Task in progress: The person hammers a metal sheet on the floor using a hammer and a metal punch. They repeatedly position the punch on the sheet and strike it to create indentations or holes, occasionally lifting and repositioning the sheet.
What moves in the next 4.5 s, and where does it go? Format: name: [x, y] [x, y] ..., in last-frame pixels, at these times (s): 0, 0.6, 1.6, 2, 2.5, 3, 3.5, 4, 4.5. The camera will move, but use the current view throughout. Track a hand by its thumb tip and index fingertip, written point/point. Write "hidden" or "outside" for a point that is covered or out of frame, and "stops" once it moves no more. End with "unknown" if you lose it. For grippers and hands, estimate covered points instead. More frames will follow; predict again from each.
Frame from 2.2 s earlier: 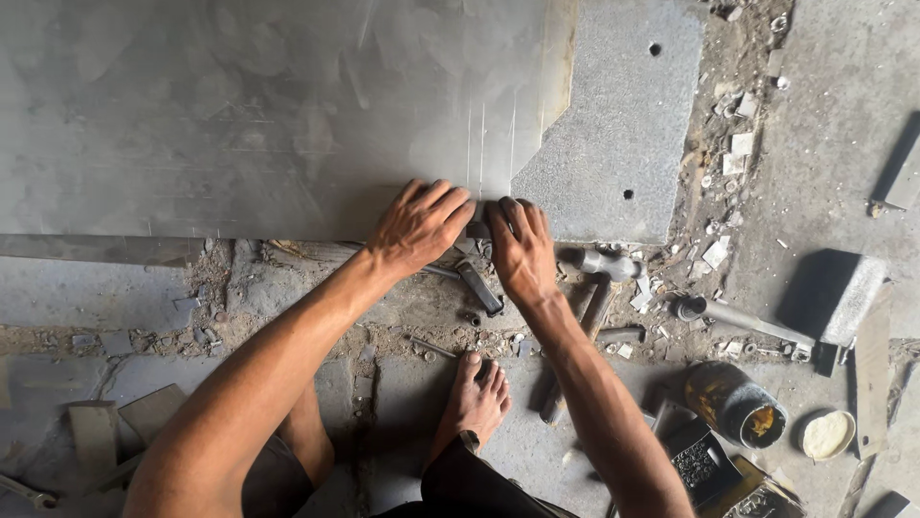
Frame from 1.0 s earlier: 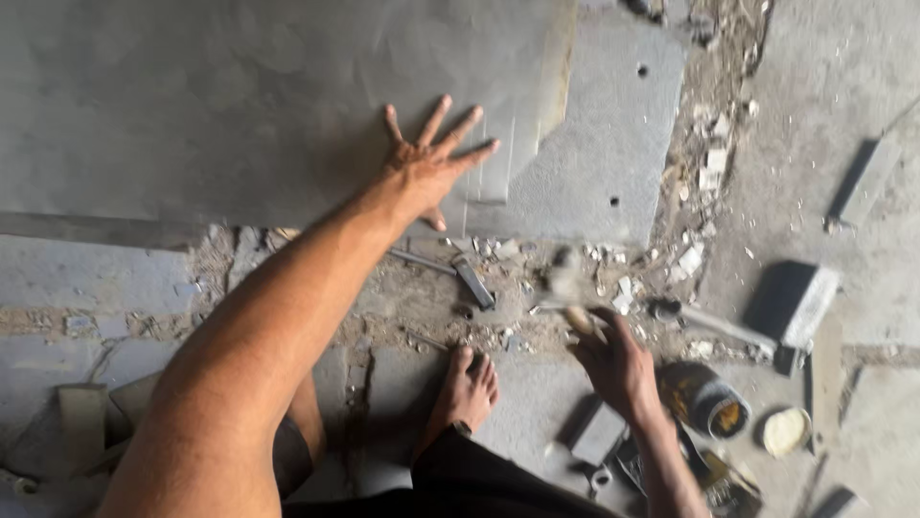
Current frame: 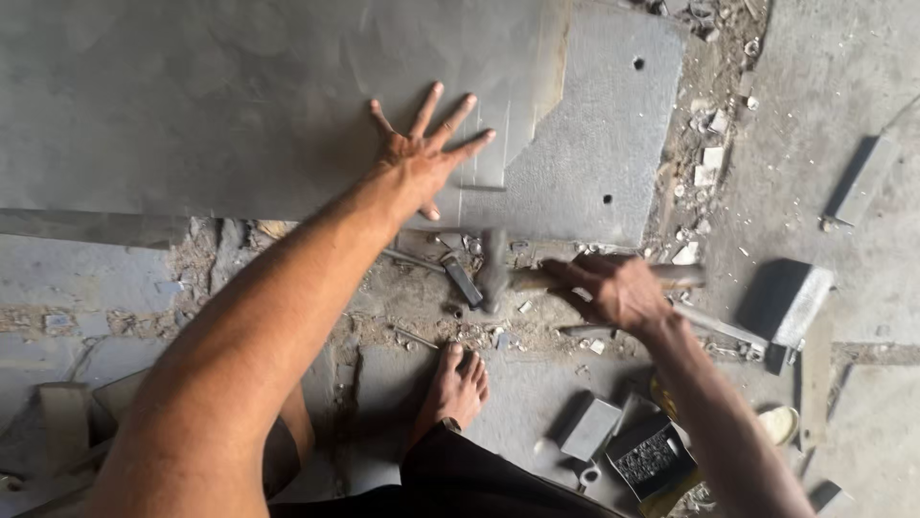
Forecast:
large grey metal sheet: [273, 107] [270, 110] [281, 125] [279, 117] [284, 126] [284, 128] [287, 131] stops
wooden-handled ball-peen hammer: [563, 276] [544, 238] [567, 245] [566, 273] [523, 241] [505, 239] [543, 237] [502, 239] [550, 243]
left hand: [430, 235]/[487, 137] [435, 233]/[489, 135] [437, 236]/[490, 135] [434, 233]/[485, 132] [435, 231]/[489, 136] [436, 226]/[482, 116] [436, 227]/[478, 114] [434, 227]/[478, 118] [435, 221]/[480, 110]
right hand: [563, 292]/[550, 265] [538, 241]/[544, 227] [567, 240]/[573, 235] [561, 278]/[568, 257] [530, 258]/[539, 232] [509, 239]/[518, 222] [548, 243]/[556, 224] [504, 243]/[515, 224] [547, 258]/[564, 232]

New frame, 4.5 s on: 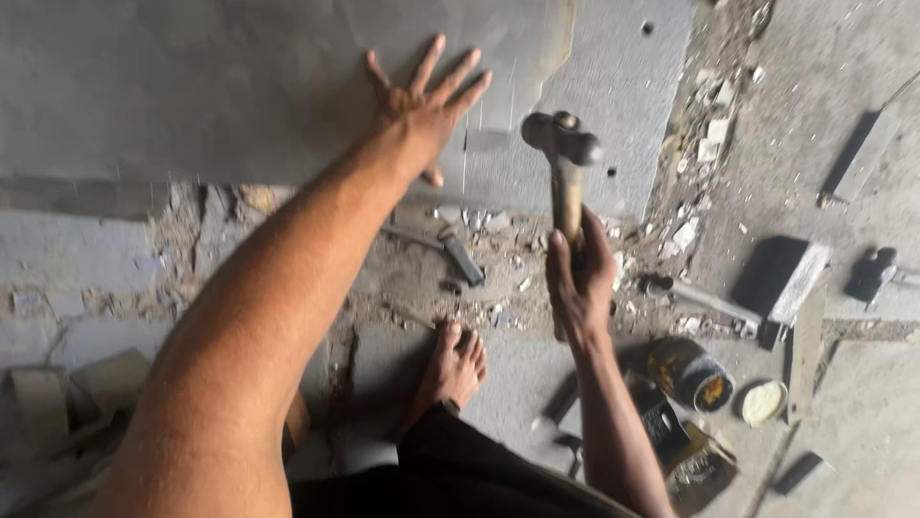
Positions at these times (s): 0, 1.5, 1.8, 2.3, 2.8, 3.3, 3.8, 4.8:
wooden-handled ball-peen hammer: [568, 213] [525, 211] [526, 213] [546, 208] [552, 205] [543, 204] [531, 204] [508, 202]
right hand: [553, 233]/[570, 206] [517, 226]/[538, 194] [518, 229]/[541, 196] [540, 230]/[562, 203] [543, 226]/[565, 199] [537, 218]/[555, 194] [528, 221]/[547, 195] [508, 228]/[529, 198]

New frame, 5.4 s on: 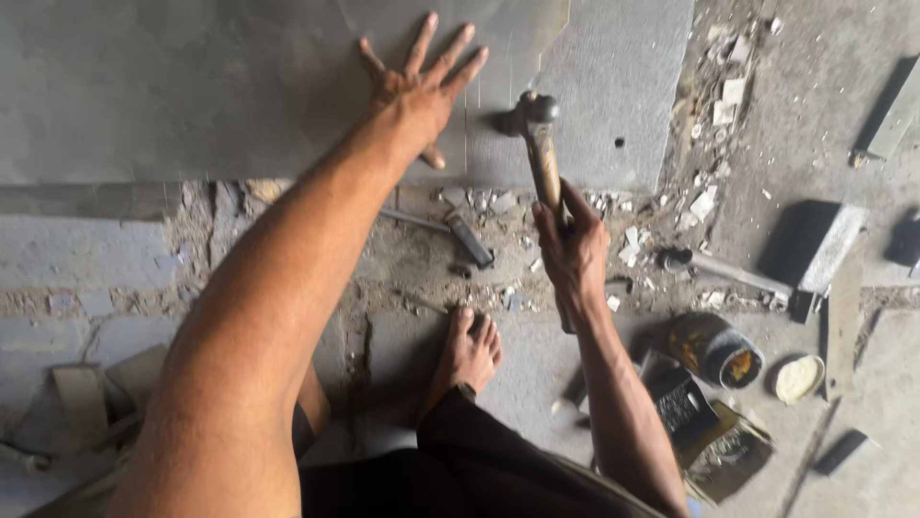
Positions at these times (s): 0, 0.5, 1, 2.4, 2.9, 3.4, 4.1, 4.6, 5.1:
large grey metal sheet: [279, 88] [281, 85] [402, 58] [274, 36] [263, 46] [273, 35] [281, 50] [279, 55] [294, 62]
wooden-handled ball-peen hammer: [548, 184] [515, 171] [582, 232] [587, 254] stops
small metal punch: hidden hidden hidden [679, 408] [709, 418] [548, 162] [542, 176] [547, 170] [547, 168]
left hand: [438, 179]/[483, 56] [441, 183]/[472, 44] [442, 183]/[462, 60] [317, 186]/[396, 165] [404, 246]/[437, 211] [414, 190]/[442, 161] [428, 203]/[450, 177] [430, 197]/[454, 173] [423, 202]/[453, 177]
right hand: [542, 205]/[560, 180] [514, 191]/[534, 159] [579, 284]/[606, 264] [667, 398]/[676, 400] [697, 395]/[700, 398] [540, 150]/[544, 139] [524, 157]/[518, 164] stops

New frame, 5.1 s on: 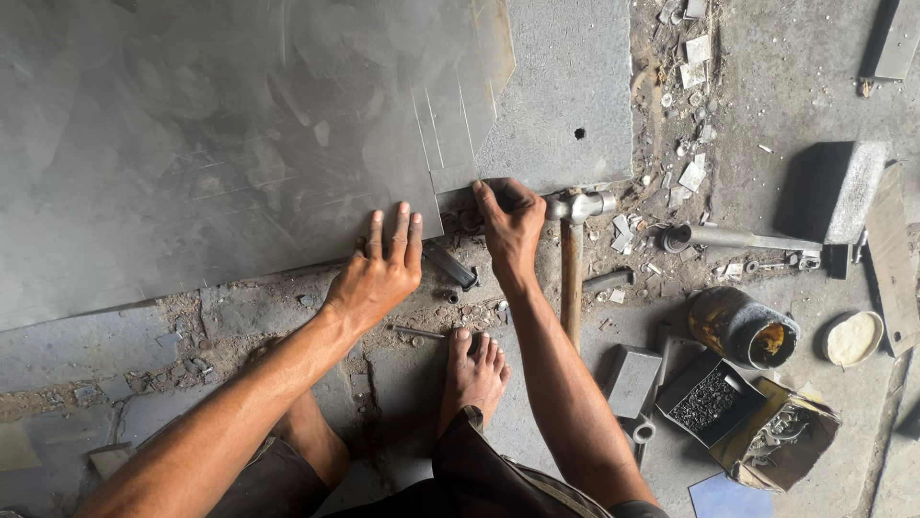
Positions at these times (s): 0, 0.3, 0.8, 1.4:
large grey metal sheet: [244, 144] [243, 147] [235, 161] [242, 149]
small metal punch: [502, 194] [498, 192] [562, 299] [485, 283]
left hand: [389, 245]/[412, 218] [395, 248]/[409, 218] [425, 301]/[437, 289] [432, 153]/[439, 113]
right hand: [478, 184]/[476, 190] [481, 181]/[478, 185] [530, 302]/[568, 284] [467, 273]/[474, 264]

